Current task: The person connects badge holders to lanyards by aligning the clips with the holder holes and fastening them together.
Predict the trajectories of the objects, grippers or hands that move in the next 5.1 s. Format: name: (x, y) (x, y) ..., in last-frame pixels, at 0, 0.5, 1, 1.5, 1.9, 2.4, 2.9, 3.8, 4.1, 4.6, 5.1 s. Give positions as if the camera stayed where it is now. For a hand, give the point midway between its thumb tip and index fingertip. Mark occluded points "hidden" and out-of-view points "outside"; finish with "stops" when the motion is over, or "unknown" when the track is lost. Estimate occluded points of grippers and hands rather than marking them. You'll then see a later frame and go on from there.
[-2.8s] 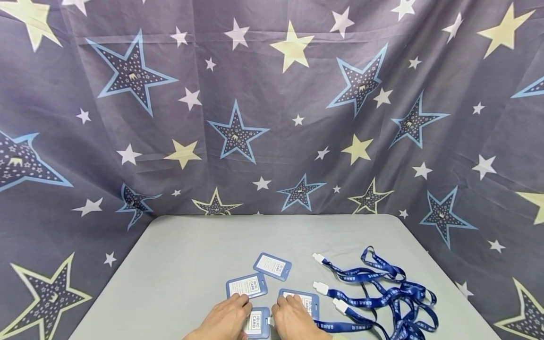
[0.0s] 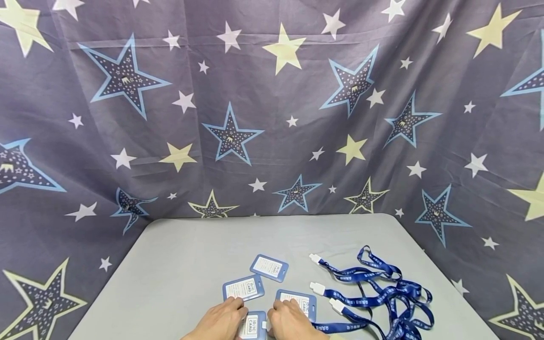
blue lanyard with white clip: (336, 328) (335, 328) (338, 327) (340, 329) (341, 334) (343, 336) (306, 330) stops
left hand: (239, 326) (239, 327) (242, 330) (243, 329) (242, 321) (249, 320) (255, 318) (261, 315) (261, 314) (265, 312) (267, 310)
right hand: (264, 327) (264, 328) (264, 323) (267, 322) (270, 321) (277, 319) (281, 316) (291, 310) (296, 307) (306, 305) (318, 301)

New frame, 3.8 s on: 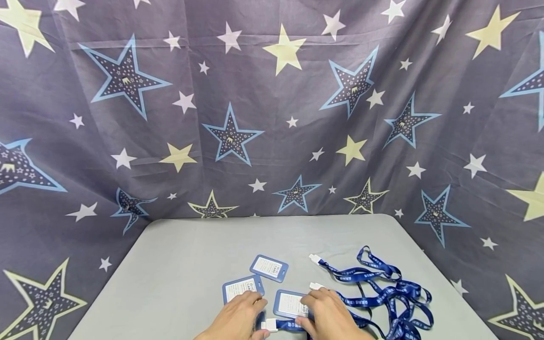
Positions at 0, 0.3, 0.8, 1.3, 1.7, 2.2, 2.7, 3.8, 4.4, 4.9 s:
blue lanyard with white clip: (357, 320) (357, 320) (357, 320) (357, 320) (335, 304) (334, 308) (334, 308) (335, 311) (331, 312) (330, 313)
left hand: (261, 315) (261, 314) (265, 312) (267, 311) (268, 312) (269, 312) (270, 312) (272, 311) (276, 304) (280, 302)
right hand: (291, 310) (296, 307) (306, 305) (318, 301) (325, 303) (330, 306) (332, 309) (331, 310) (328, 311) (326, 313)

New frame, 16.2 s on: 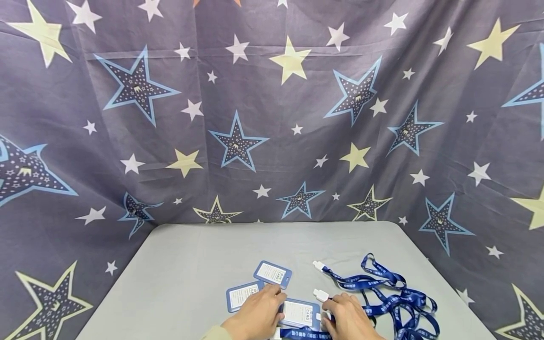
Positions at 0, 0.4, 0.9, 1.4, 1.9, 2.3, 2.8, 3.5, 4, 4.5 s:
left hand: (278, 305) (274, 310) (268, 309) (262, 309) (257, 308) (252, 308) (247, 306) (241, 306) (239, 306) (237, 307)
right hand: (314, 315) (313, 315) (313, 316) (312, 315) (313, 314) (313, 314) (313, 311) (314, 303) (314, 299) (315, 296)

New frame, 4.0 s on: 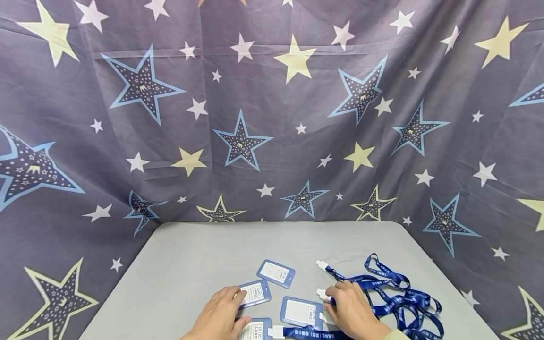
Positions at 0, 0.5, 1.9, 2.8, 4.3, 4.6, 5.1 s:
blue lanyard with white clip: (379, 311) (379, 311) (380, 310) (379, 309) (372, 303) (370, 301) (364, 300)
right hand: (318, 298) (319, 296) (318, 299) (316, 295) (303, 291) (301, 291) (296, 290)

